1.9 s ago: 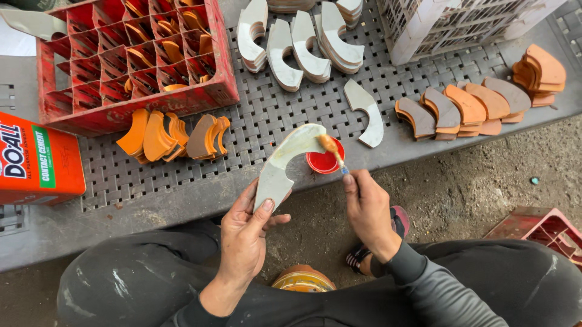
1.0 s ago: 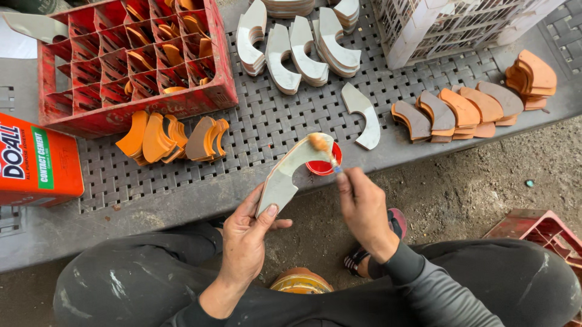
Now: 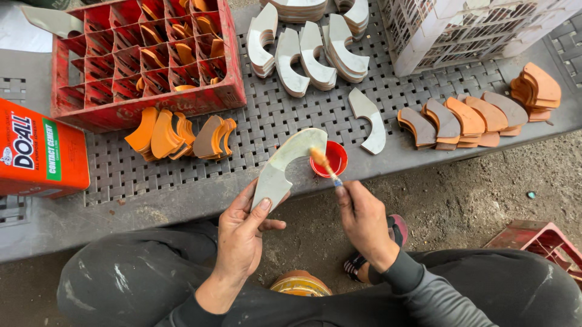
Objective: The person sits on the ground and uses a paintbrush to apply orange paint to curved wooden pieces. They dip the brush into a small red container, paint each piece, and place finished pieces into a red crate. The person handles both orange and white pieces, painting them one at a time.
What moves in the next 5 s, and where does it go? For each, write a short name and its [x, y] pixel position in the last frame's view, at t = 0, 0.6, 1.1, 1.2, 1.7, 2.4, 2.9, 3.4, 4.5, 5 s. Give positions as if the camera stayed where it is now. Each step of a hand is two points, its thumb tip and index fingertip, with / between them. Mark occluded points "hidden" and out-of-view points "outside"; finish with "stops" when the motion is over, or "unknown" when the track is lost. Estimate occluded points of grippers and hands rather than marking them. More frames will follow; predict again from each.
glue-coated toothbrush: [331, 174] [342, 161] [361, 148] [346, 159] [322, 174] [357, 148] [338, 165] [350, 160] [319, 175] [309, 186]
right hand: [338, 189]/[341, 189] [350, 178]/[355, 179] [365, 166]/[369, 170] [353, 175]/[357, 176] [332, 188]/[337, 188] [364, 168]/[368, 176] [349, 180]/[347, 188] [357, 173]/[365, 172] [329, 190]/[335, 195] [324, 200]/[328, 200]

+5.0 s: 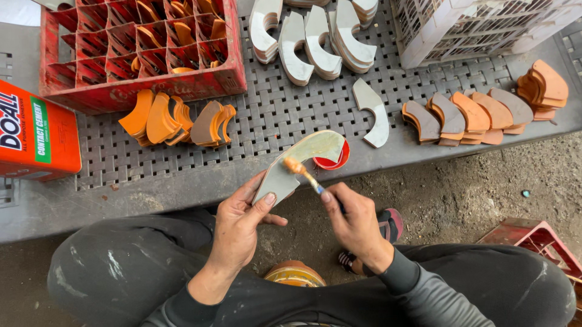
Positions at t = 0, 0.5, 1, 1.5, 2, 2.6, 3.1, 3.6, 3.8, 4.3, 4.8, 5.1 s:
glue-coated toothbrush: [311, 180] [317, 179] [316, 181] [311, 179] [329, 170] [326, 180] [336, 166] [323, 166] [362, 149] [309, 185] [316, 180] [353, 163]
right hand: [326, 195]/[330, 196] [326, 192]/[329, 194] [327, 194]/[330, 195] [324, 194]/[325, 198] [339, 185]/[341, 187] [335, 192]/[338, 193] [341, 182]/[346, 184] [331, 183]/[336, 182] [365, 167]/[368, 172] [321, 200]/[325, 198] [327, 196]/[331, 194] [359, 179]/[360, 184]

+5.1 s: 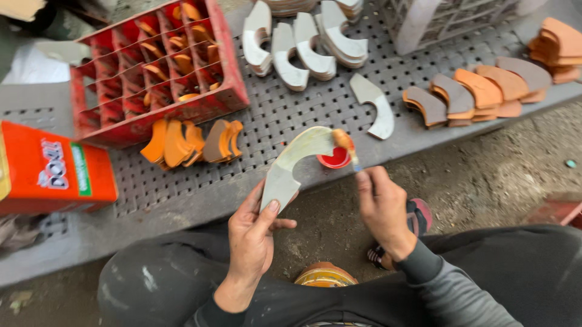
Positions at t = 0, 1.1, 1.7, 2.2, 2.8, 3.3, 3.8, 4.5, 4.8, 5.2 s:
glue-coated toothbrush: [353, 158] [416, 117] [405, 130] [406, 136] stops
curved white flat piece: [286, 159] [41, 45] [62, 53] [64, 53] [68, 59] [68, 57] [62, 58] [67, 67] stops
left hand: [274, 203]/[270, 174] [22, 47]/[18, 36] [56, 59]/[52, 50] [55, 59]/[39, 50] [55, 47]/[23, 45] [60, 52]/[32, 46] [48, 59]/[45, 54] [44, 66]/[43, 66] [57, 69]/[51, 63] [66, 71]/[41, 56]
right hand: [361, 173]/[364, 178] [430, 137]/[436, 139] [420, 148]/[429, 154] [424, 154]/[431, 157] [420, 155]/[429, 159] [419, 156]/[423, 155] stops

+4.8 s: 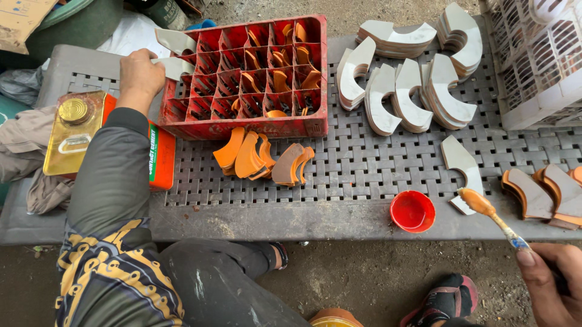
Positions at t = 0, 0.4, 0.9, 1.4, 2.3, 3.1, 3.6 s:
glue-coated toothbrush: [505, 227] [502, 228] [503, 217] [550, 180] outside [459, 222] [420, 212]
curved white flat piece: [174, 67] [174, 68] [174, 81] [174, 81] [174, 81] [174, 81] hidden
curved white flat piece: [467, 169] [467, 169] [467, 169] [467, 169] [496, 164] [335, 194] [332, 196]
left hand: [158, 65]/[155, 58] [165, 68]/[149, 50] [165, 59]/[130, 27] [398, 111]/[402, 102] [458, 152]/[473, 142] [319, 188]/[339, 200] [327, 203]/[341, 200]
right hand: [523, 256]/[527, 253] [523, 256]/[527, 254] [524, 249]/[535, 245] [563, 208]/[544, 204] outside/[572, 230] [477, 242]/[490, 236] [438, 228]/[447, 226]

